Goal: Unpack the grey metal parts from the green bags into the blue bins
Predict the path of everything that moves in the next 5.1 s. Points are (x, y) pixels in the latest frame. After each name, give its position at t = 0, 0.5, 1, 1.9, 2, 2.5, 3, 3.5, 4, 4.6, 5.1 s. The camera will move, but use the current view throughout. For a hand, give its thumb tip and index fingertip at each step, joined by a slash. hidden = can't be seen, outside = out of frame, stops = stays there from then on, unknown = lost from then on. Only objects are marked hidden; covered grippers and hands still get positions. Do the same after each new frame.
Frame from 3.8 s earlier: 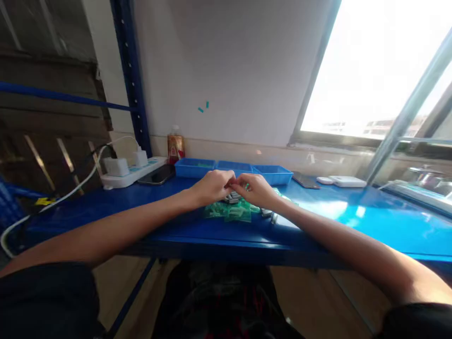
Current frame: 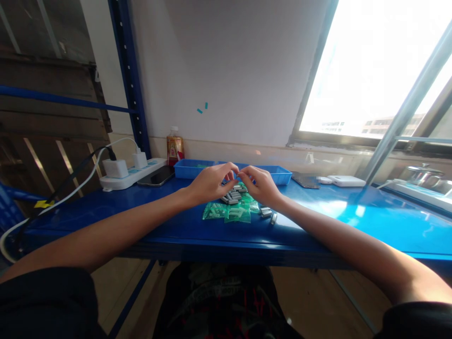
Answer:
small grey metal part: (237, 175) (237, 175) (235, 173) (271, 160) hidden hidden hidden hidden hidden hidden hidden
left hand: (237, 182)/(238, 175) (237, 175)/(236, 178) (236, 179)/(236, 174) (216, 185)/(221, 187) (215, 191)/(219, 189) (215, 192)/(213, 191) (212, 191)/(212, 191) (233, 183)/(233, 183) (232, 186)/(234, 176) (223, 186)/(225, 188) (227, 198)/(223, 198)
right hand: (240, 174)/(239, 179) (241, 178)/(237, 176) (239, 177)/(238, 177) (271, 160)/(272, 162) (275, 167)/(275, 166) (261, 171)/(251, 166) (253, 182)/(240, 180) (236, 185)/(234, 181) (238, 180)/(238, 181) (234, 188)/(232, 185) (241, 191)/(239, 192)

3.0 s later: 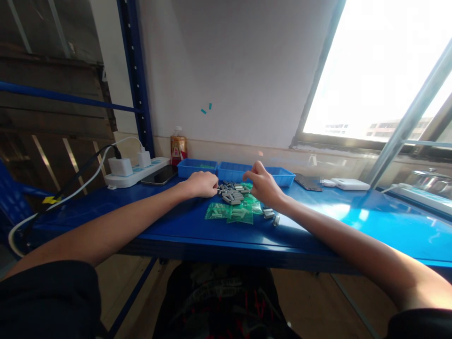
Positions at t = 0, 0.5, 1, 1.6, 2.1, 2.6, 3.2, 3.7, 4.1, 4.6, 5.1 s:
left hand: (215, 191)/(214, 191) (237, 184)/(236, 183) (235, 186)/(237, 176) (226, 187)/(227, 188) (230, 199)/(225, 199) (221, 195)/(223, 196) (222, 195)/(221, 195) (239, 186)/(237, 178) (241, 190)/(237, 177) (237, 184)/(240, 177) (240, 178)/(237, 182)
right hand: (256, 184)/(243, 181) (239, 186)/(237, 182) (241, 181)/(242, 182) (237, 189)/(235, 185) (244, 192)/(241, 193) (240, 192)/(241, 192) (234, 196)/(234, 187) (237, 191)/(236, 185) (237, 191)/(237, 191) (239, 179)/(241, 185) (241, 183)/(239, 178)

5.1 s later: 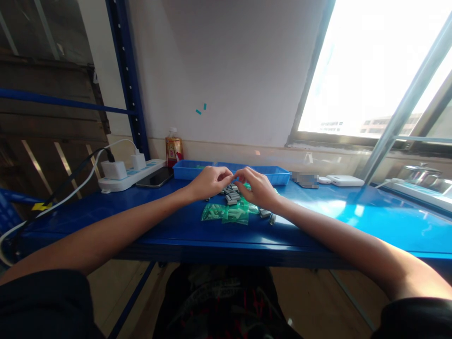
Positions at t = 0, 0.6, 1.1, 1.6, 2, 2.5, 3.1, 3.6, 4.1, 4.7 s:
small grey metal part: (233, 177) (233, 178) (233, 178) (233, 179) (235, 176) (233, 176) (252, 167) hidden hidden hidden
left hand: (235, 178)/(233, 182) (233, 183)/(234, 178) (235, 180)/(233, 182) (236, 180)/(234, 186) (234, 184)/(235, 176) (234, 179)/(231, 176) (229, 184)/(226, 185) (221, 200)/(220, 199) stops
right hand: (237, 183)/(234, 179) (237, 179)/(239, 187) (237, 182)/(236, 181) (236, 184)/(235, 181) (239, 176)/(237, 179) (236, 182)/(234, 177) (254, 167)/(254, 169) (268, 166)/(270, 170) (234, 188)/(233, 185) (242, 198)/(234, 200)

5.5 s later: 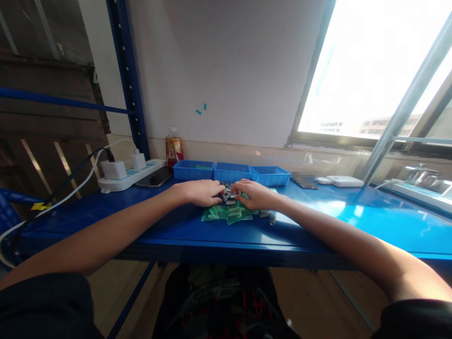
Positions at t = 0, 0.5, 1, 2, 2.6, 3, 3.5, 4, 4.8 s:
green plastic bag of parts: (239, 215) (239, 214) (244, 206) stops
left hand: (224, 202)/(223, 200) (237, 212)/(231, 205) (234, 210)/(235, 205) (235, 189)/(231, 185) (234, 183)/(231, 184) (232, 183)/(231, 178) (233, 179)/(231, 180) (234, 182)/(232, 179) (234, 181)/(232, 176)
right hand: (237, 197)/(232, 196) (239, 183)/(235, 183) (239, 182)/(236, 183) (241, 185)/(232, 180) (237, 181)/(235, 180) (236, 180)/(239, 183) (238, 180)/(237, 176) (238, 179)/(241, 184) (239, 178)/(242, 183)

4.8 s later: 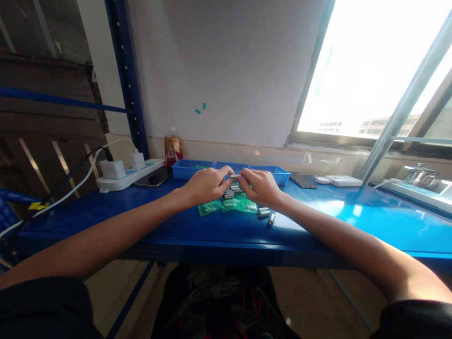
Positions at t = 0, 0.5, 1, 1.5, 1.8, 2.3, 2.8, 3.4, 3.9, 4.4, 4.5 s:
right hand: (238, 178)/(242, 183) (237, 180)/(236, 175) (238, 177)/(238, 181) (238, 178)/(238, 173) stops

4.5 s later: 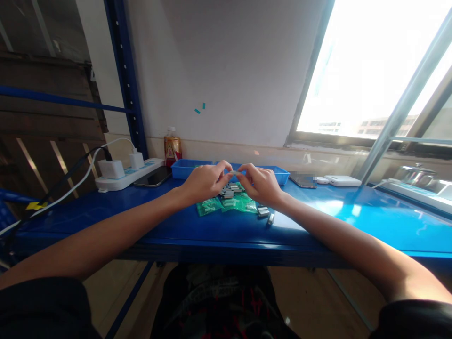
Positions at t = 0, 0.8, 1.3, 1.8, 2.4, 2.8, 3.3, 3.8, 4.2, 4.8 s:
small grey metal part: (234, 173) (214, 162) hidden hidden hidden hidden hidden hidden hidden hidden
small grey metal part: hidden hidden hidden hidden hidden (220, 176) (232, 179) (231, 178) (234, 178) (235, 175)
left hand: (232, 176)/(230, 172) (215, 162)/(212, 163) (217, 165)/(214, 165) (220, 180)/(221, 180) (209, 187)/(205, 186) (221, 180)/(218, 178) (231, 183)/(228, 180) (229, 181)/(228, 178) (233, 179)/(231, 180) (234, 179)/(234, 173)
right hand: (239, 176)/(239, 172) (238, 176)/(240, 169) (236, 179)/(239, 172) (234, 182)/(237, 178) (232, 185)/(235, 184) (234, 186)/(233, 177) (236, 184)/(234, 181) (243, 180)/(235, 178) (237, 181)/(235, 178) (238, 176)/(238, 176)

